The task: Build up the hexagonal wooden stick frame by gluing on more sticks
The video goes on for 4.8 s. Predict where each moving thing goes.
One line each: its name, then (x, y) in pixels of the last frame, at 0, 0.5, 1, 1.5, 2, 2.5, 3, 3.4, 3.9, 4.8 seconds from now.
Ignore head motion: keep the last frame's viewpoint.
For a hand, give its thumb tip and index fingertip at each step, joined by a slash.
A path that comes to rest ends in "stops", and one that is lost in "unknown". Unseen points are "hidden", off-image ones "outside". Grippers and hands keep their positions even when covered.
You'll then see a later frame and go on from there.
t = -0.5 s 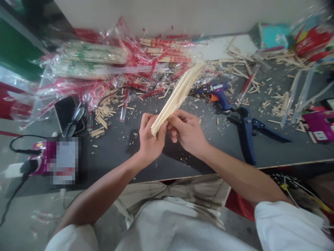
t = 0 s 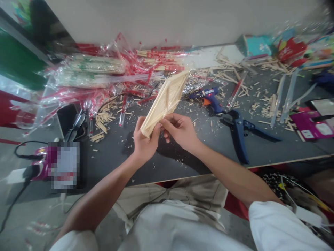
hexagonal wooden stick frame: (165, 102) (166, 105) (169, 103) (164, 102) (157, 99) (144, 96) (155, 96) (152, 111) (148, 109) (155, 113)
left hand: (157, 124)/(159, 127) (159, 128)/(160, 126) (161, 127)/(161, 124) (157, 123)/(158, 124) (149, 117)/(151, 122) (139, 112)/(139, 117) (143, 122)/(145, 127) (141, 129)/(144, 136) (132, 128)/(138, 121) (143, 133)/(150, 115)
right hand: (157, 121)/(162, 125) (156, 125)/(163, 127) (160, 120)/(165, 128) (175, 114)/(170, 113) (179, 106)/(179, 105) (158, 142)/(150, 144) (155, 125)/(163, 123) (167, 94)/(173, 91) (179, 84)/(181, 95) (181, 88)/(190, 111)

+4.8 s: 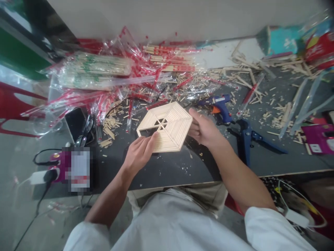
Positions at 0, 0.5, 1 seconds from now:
hexagonal wooden stick frame: (164, 126) (167, 133) (167, 137)
left hand: (151, 145)/(160, 131) (167, 159)/(168, 141) (151, 145)/(154, 146)
right hand: (192, 105)/(199, 123) (300, 85)/(277, 109) unknown

